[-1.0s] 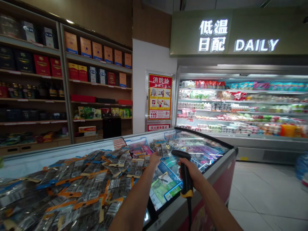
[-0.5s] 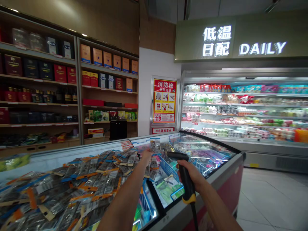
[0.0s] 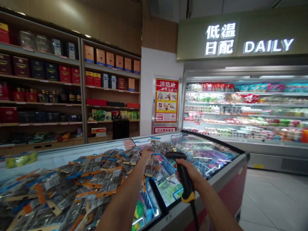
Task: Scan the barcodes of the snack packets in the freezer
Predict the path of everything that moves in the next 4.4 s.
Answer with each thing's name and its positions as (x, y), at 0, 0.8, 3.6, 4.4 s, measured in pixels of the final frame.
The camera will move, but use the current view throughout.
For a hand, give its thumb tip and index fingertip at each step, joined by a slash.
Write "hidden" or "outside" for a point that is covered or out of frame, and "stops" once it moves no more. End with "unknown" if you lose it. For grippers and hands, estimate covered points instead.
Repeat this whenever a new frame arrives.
black and yellow barcode scanner: (183, 173) (190, 168) (180, 175) (176, 184)
clear packet of dark snacks: (154, 146) (147, 149) hidden hidden
left hand: (154, 152)/(155, 150) (147, 150)/(148, 148) (144, 149)/(141, 143) (134, 210)/(133, 195)
right hand: (177, 159)/(175, 167) (184, 155)/(184, 161) (174, 160)/(174, 167) (167, 172)/(169, 176)

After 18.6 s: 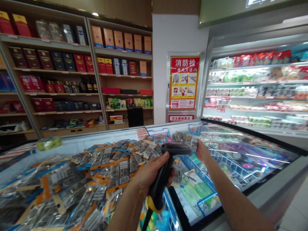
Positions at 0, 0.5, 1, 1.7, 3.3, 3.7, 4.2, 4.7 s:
black and yellow barcode scanner: (164, 172) (149, 170) (141, 172) (150, 177) (133, 176) (140, 182) (141, 181) (138, 180)
snack packet with beige strip: hidden hidden (167, 165) hidden (208, 156) (208, 156) (208, 156) hidden
snack packet with orange strip: hidden hidden hidden hidden (169, 159) (177, 142) (178, 142) (206, 152)
left hand: (168, 152)/(172, 165) (154, 151)/(158, 164) (146, 152)/(151, 164) (157, 158)/(159, 169) (141, 156)/(143, 168) (148, 163)/(149, 175) (147, 161)/(151, 175) (146, 159)/(148, 171)

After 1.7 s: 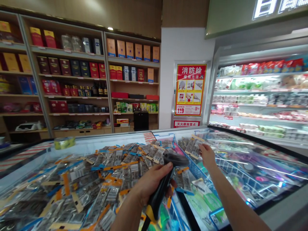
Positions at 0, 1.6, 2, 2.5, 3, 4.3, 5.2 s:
black and yellow barcode scanner: (163, 181) (147, 178) (154, 184) (155, 184) (153, 183) (155, 186) (159, 191)
snack packet with orange strip: hidden (179, 165) (187, 148) (188, 148) (215, 160) (217, 164) hidden
snack packet with blue strip: (183, 182) (183, 182) (183, 182) (183, 182) (183, 182) (182, 150) (195, 148)
left hand: (170, 162)/(171, 174) (154, 159)/(156, 171) (163, 166)/(162, 179) (161, 165)/(164, 179) (160, 163)/(161, 175) (164, 165)/(165, 178) (170, 172)/(168, 184)

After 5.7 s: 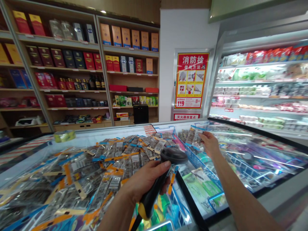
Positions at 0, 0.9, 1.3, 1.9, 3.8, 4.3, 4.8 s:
black and yellow barcode scanner: (160, 179) (159, 182) (160, 169) (157, 173) (154, 170) (144, 164) (144, 166)
snack packet with blue strip: (195, 138) (189, 141) (191, 139) (194, 140) (198, 142) hidden hidden
left hand: (171, 162)/(169, 173) (173, 165)/(169, 178) (175, 155)/(169, 168) (168, 153)/(167, 169) (162, 149)/(163, 164) (152, 145)/(151, 157) (154, 146)/(153, 159)
right hand: (198, 134)/(201, 134) (194, 136)/(197, 136) (194, 136)/(198, 135) (197, 136)/(199, 136) (201, 137)/(203, 138) (190, 143)/(195, 148) unknown

